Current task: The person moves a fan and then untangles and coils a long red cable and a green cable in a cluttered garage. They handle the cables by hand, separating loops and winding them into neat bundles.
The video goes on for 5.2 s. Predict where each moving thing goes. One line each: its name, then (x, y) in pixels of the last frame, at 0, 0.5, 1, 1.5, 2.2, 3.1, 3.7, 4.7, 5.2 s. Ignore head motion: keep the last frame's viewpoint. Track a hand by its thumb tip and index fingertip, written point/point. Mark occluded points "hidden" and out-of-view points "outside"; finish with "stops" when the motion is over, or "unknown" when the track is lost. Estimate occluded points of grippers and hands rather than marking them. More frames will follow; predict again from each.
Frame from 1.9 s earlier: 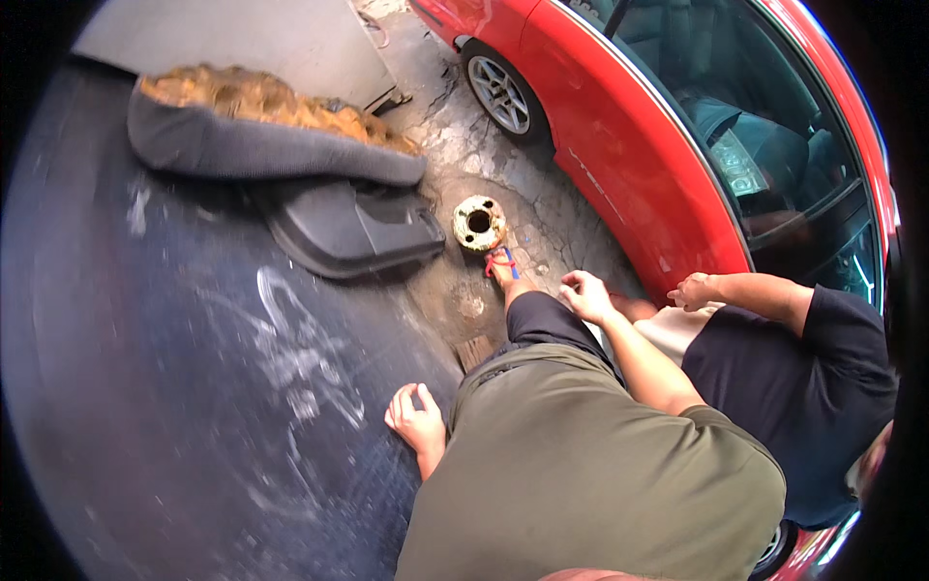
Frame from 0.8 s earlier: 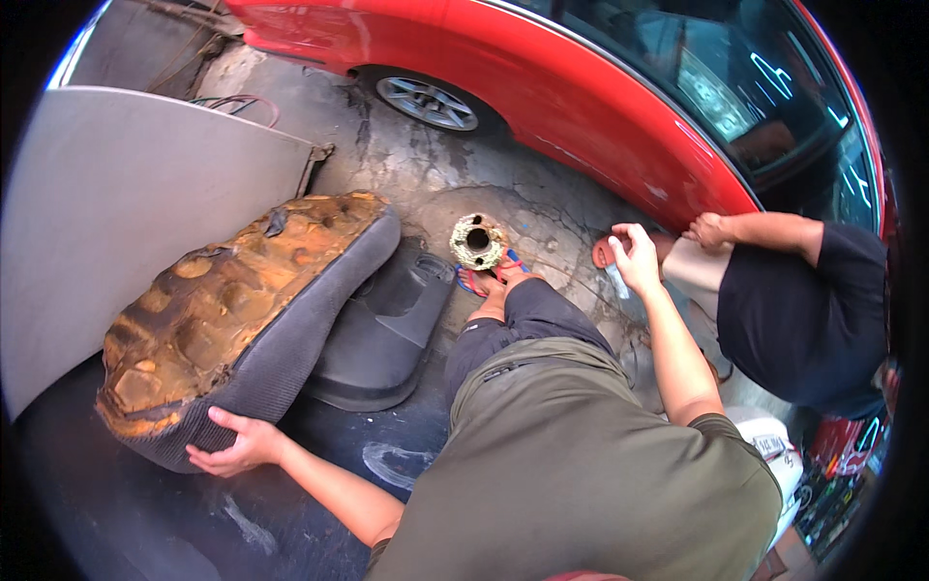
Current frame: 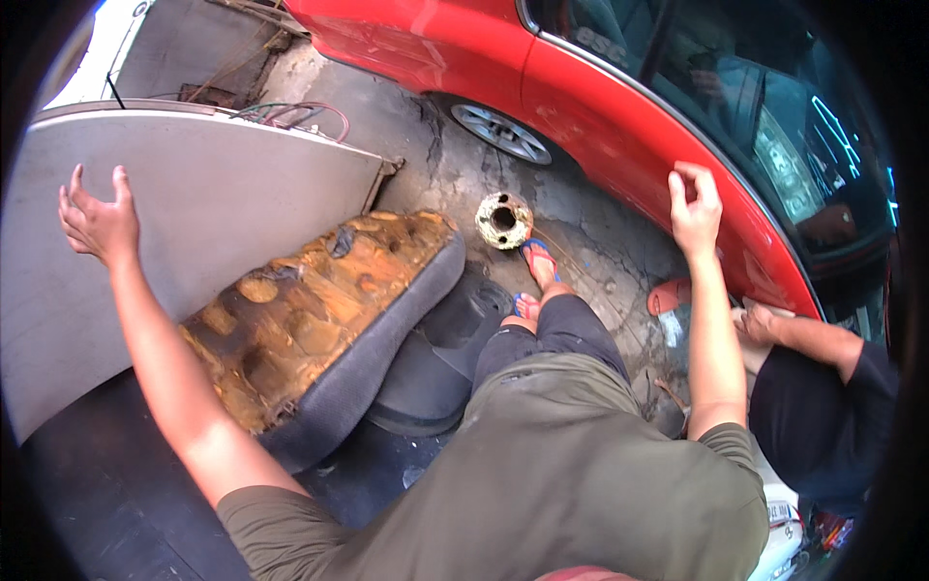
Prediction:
right hand: (676, 174)/(682, 166) outside outside outside outside outside (562, 108)/(568, 75) (656, 410)/(658, 411) (634, 401)/(635, 400)

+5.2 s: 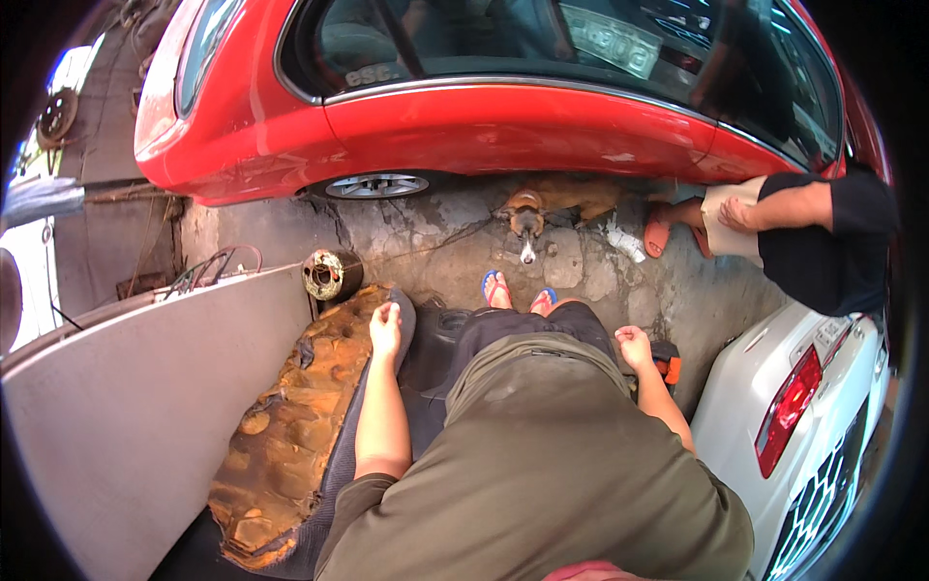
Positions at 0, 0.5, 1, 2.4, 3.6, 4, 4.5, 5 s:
left hand: (397, 306)/(393, 305) (409, 354)/(406, 358) (270, 339)/(252, 340) (187, 234)/(189, 250) (148, 283)/(159, 287) (162, 249)/(174, 246) (157, 236)/(169, 234) (174, 220)/(188, 215)
right hand: (616, 332)/(617, 331) (600, 249)/(602, 248) (450, 187)/(454, 180) (145, 168)/(148, 161) (112, 267)/(114, 260) (119, 286)/(120, 284) (123, 315)/(125, 317) (112, 364)/(115, 365)

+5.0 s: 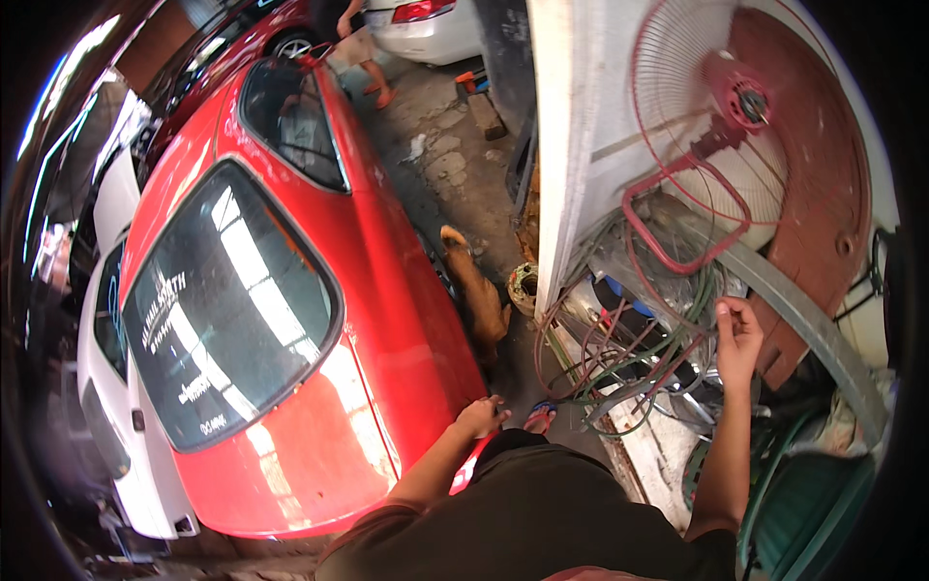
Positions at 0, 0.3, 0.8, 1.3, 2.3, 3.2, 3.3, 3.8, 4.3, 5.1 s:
left hand: (509, 414)/(501, 402) (509, 440)/(498, 433) (390, 425)/(377, 422) (381, 430)/(355, 431) (383, 429)/(369, 428) (675, 450)/(666, 435) (683, 451)/(673, 436) (714, 444)/(705, 429) (709, 439)/(705, 418) (687, 452)/(687, 427)
right hand: (721, 308)/(719, 307) (702, 290)/(702, 289) (592, 377)/(594, 374) (554, 131)/(610, 97) (576, 138)/(631, 118) (486, 485)/(476, 467) (498, 492)/(488, 475) (554, 495)/(548, 481) (542, 457)/(542, 434) (507, 436)/(506, 414)

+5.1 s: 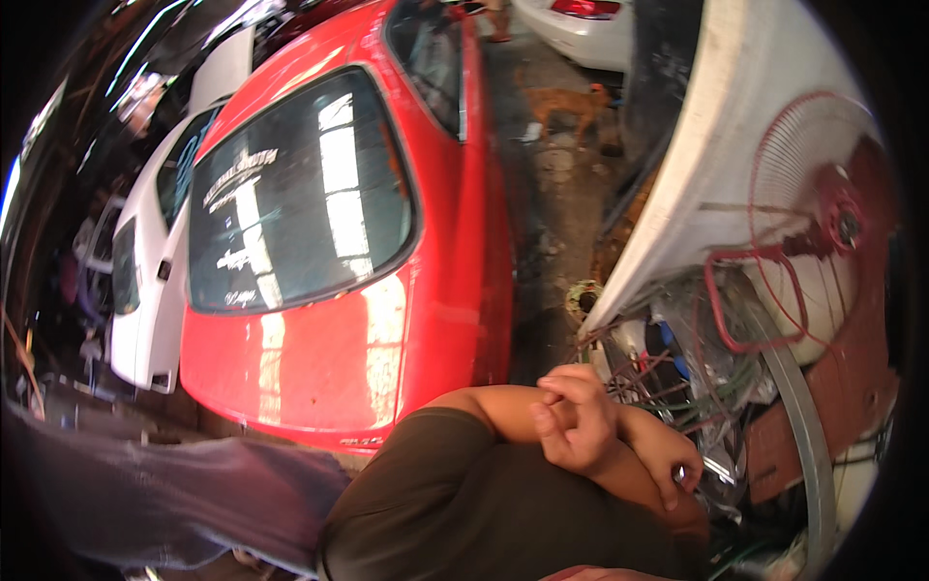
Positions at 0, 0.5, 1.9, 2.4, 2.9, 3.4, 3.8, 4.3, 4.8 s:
pink electric fan: (820, 229) (820, 229) (832, 250) (824, 376) outside outside outside (514, 577) (515, 566)
left hand: (669, 506)/(677, 485) (665, 492)/(662, 478) (618, 366)/(614, 355) (673, 302)/(672, 324) (613, 448)/(604, 452) (508, 433)/(512, 422) (494, 404)/(492, 397) (509, 409)/(509, 399) (506, 420)/(504, 412)

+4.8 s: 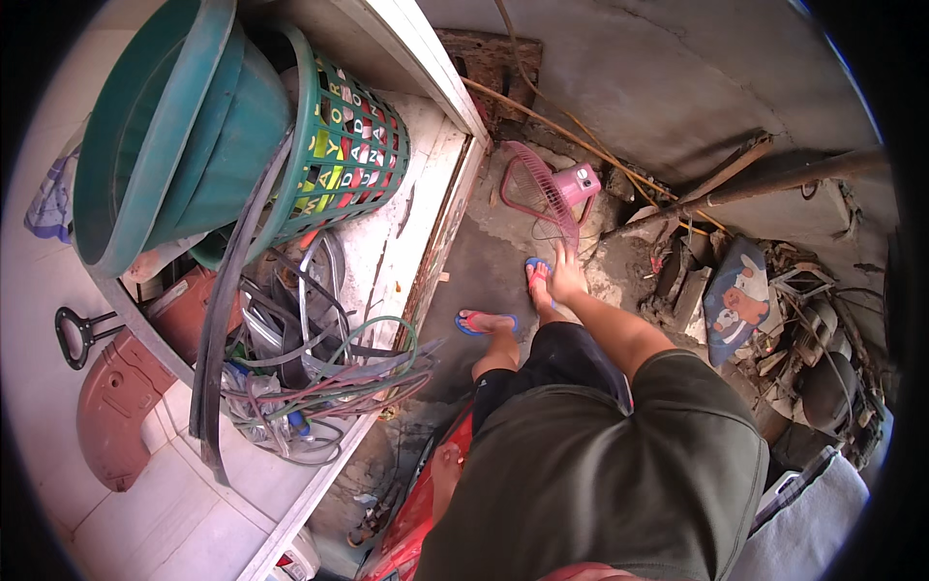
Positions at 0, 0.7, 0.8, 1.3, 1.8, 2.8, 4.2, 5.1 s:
long gray metal channel: (138, 327) (138, 327) (138, 327) (138, 327) (138, 327) (138, 327) (124, 432) (796, 243)
left hand: (453, 446)/(455, 445) (457, 393)/(459, 391) (455, 396)/(459, 395) (439, 404)/(447, 407) (430, 419)/(439, 418) (438, 420)/(446, 420) (217, 482)/(192, 449) (577, 340)/(565, 242)
right hand: (550, 278)/(561, 250) (586, 283)/(591, 281) (583, 308)/(590, 305) (560, 351)/(576, 337) (510, 361)/(528, 337) (174, 326)/(185, 297) (209, 443)/(171, 414) (703, 308)/(751, 274)

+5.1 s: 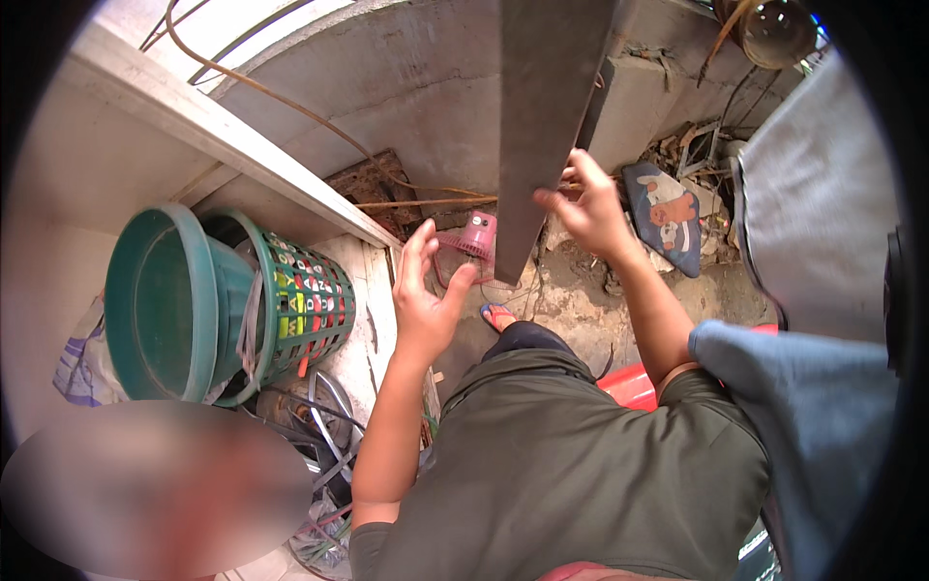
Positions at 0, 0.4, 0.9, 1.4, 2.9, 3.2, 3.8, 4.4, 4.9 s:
long gray metal channel: (544, 109) (525, 55) (513, 86) (560, 107) (491, 85) (455, 86) (366, 179) (362, 177) hidden
black rubber strips: (251, 320) (251, 320) (251, 320) (251, 320) (251, 320) (251, 320) (251, 320) (251, 320) (254, 300)
left hand: (474, 271)/(429, 228) (437, 387)/(424, 387) (456, 459)/(454, 460) (448, 443)/(446, 443) (441, 425)/(438, 427) (454, 437)/(450, 439) (452, 439)/(451, 443) (470, 446)/(471, 450) (471, 462)/(473, 464)
right hand: (543, 197)/(552, 153) (547, 44)/(548, 20) (521, 124)/(522, 101) (515, 141)/(536, 119) (490, 27)/(506, 26) (439, 71)/(458, 67) (327, 141)/(329, 139) (481, 303)/(481, 299) (249, 304)/(234, 281)

